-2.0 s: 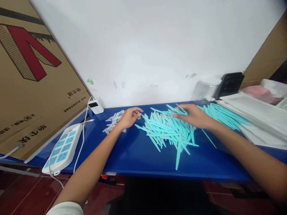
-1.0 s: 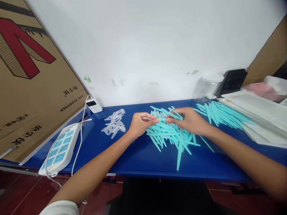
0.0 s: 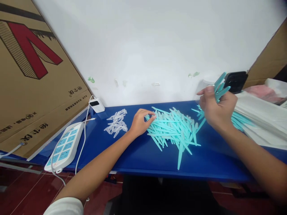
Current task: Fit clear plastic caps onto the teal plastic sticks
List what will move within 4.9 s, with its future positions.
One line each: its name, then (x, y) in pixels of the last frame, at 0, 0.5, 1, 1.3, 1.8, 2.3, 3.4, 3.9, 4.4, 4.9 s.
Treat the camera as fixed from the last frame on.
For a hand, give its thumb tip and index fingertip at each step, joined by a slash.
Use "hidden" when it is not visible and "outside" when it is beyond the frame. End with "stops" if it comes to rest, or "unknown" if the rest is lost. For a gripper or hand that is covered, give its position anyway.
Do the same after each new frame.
bunch of teal plastic sticks: (216, 96) (212, 97) (230, 90) (194, 107) (189, 105) (189, 105) (186, 110) (182, 113) (188, 103) (190, 107)
teal plastic stick: hidden (186, 128) (185, 120) (170, 109) (176, 103) (175, 104) (165, 112) (165, 118) (165, 122) hidden
clear plastic cap: hidden hidden hidden hidden hidden (125, 112) (150, 113) (156, 116) (155, 121) hidden
left hand: (157, 117)/(157, 117) (195, 151)/(190, 146) (182, 135)/(177, 137) (173, 125)/(174, 130) (136, 113)/(134, 113) (127, 111)/(124, 113) (151, 111)/(151, 110) (157, 117)/(156, 116) (157, 119)/(156, 119) (125, 109)/(126, 109)
right hand: (210, 86)/(200, 96) (217, 81)/(204, 98) (241, 66)/(228, 85) (181, 104)/(175, 108) (176, 106)/(178, 113) (176, 105)/(178, 111) (173, 114)/(171, 114) (170, 120)/(169, 119) (180, 104)/(183, 108) (175, 111)/(177, 113)

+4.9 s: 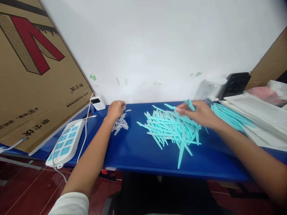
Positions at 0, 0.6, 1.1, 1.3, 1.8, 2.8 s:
bunch of teal plastic sticks: (191, 106) (189, 108) (187, 110) (186, 111) (186, 111) (195, 104)
teal plastic stick: (175, 108) (174, 110) (169, 113) (168, 114) (169, 116) (165, 118)
clear plastic cap: (124, 107) (136, 108) (155, 113) (157, 113) (157, 116) (154, 118)
left hand: (126, 107)/(127, 107) (138, 108)/(137, 110) (156, 113)/(156, 113) (157, 113)/(157, 114) (157, 115)/(157, 116) (154, 116)/(153, 117)
right hand: (176, 110)/(178, 112) (176, 112)/(177, 114) (174, 116)/(175, 116) (174, 118)/(174, 115) (173, 118)/(174, 115) (179, 107)/(189, 106)

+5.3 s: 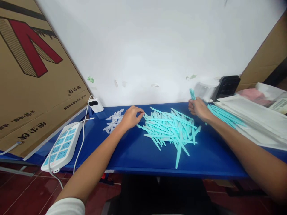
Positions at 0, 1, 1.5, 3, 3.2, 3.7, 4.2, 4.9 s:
bunch of teal plastic sticks: hidden (190, 103) (187, 103) (180, 111) (184, 105) (182, 107) (182, 108) (180, 112)
teal plastic stick: hidden (179, 105) (178, 103) (164, 116) (162, 119) hidden hidden hidden
teal plastic stick: hidden hidden hidden hidden hidden (176, 107) (172, 111) (167, 114)
clear plastic cap: hidden (123, 112) (136, 110) (154, 117) (151, 118) hidden hidden hidden
clear plastic cap: hidden hidden hidden hidden hidden (127, 111) (140, 110) (153, 113)
left hand: (144, 113)/(145, 115) (124, 115)/(122, 115) (138, 110)/(137, 111) (156, 116)/(154, 118) (152, 115)/(151, 116) (130, 112)/(126, 113) (142, 111)/(141, 110) (152, 112)/(152, 112)

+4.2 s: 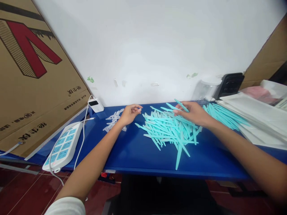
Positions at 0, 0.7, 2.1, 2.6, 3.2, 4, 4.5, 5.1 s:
bunch of teal plastic sticks: (183, 107) (181, 111) (180, 113) (181, 113) (179, 114) (178, 113) (184, 106) (181, 109)
teal plastic stick: (172, 110) (167, 113) (164, 115) (165, 116) (164, 118) (164, 118) (163, 120) hidden
clear plastic cap: (140, 110) (153, 113) (154, 114) (156, 114) (156, 116) (157, 116) (154, 118) hidden
left hand: (142, 110)/(141, 109) (152, 112)/(152, 111) (155, 112)/(153, 116) (155, 112)/(154, 117) (156, 113)/(155, 118) (158, 114)/(156, 120) (155, 115)/(153, 119) (123, 111)/(121, 110)
right hand: (173, 111)/(176, 113) (171, 119)/(174, 117) (170, 119)/(177, 119) (170, 119)/(178, 120) (168, 120)/(176, 122) (168, 120)/(175, 121) (175, 107)/(178, 112) (173, 111)/(178, 115)

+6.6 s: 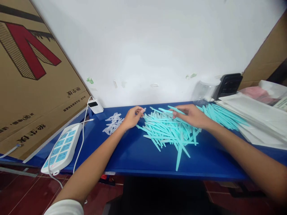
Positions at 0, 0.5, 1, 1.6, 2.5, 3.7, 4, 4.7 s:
teal plastic stick: (170, 112) (166, 113) (165, 113) (164, 117) hidden hidden hidden hidden
teal plastic stick: hidden hidden hidden hidden (176, 107) (171, 111) (170, 111) (166, 114)
clear plastic cap: (143, 110) (153, 114) (153, 114) (155, 118) hidden hidden hidden hidden
clear plastic cap: hidden hidden hidden hidden (137, 113) (140, 117) (142, 114) (152, 119)
left hand: (145, 110)/(144, 111) (153, 115)/(154, 115) (154, 115)/(154, 116) (156, 117)/(156, 118) (140, 113)/(137, 112) (142, 117)/(139, 118) (144, 115)/(142, 117) (154, 119)/(153, 119)
right hand: (172, 113)/(173, 118) (172, 114)/(170, 112) (173, 114)/(171, 112) (169, 117)/(167, 116) (178, 108)/(177, 112) (174, 111)/(170, 112) (173, 112)/(170, 112) (171, 114)/(167, 114)

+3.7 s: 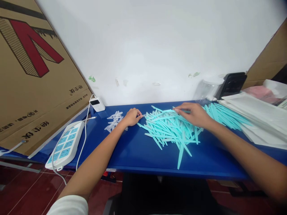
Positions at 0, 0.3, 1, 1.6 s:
clear plastic cap: (142, 116) (144, 113) (154, 118) (157, 117)
left hand: (143, 116)/(141, 117) (146, 115)/(143, 116) (157, 118)/(155, 119) (159, 118)/(157, 118)

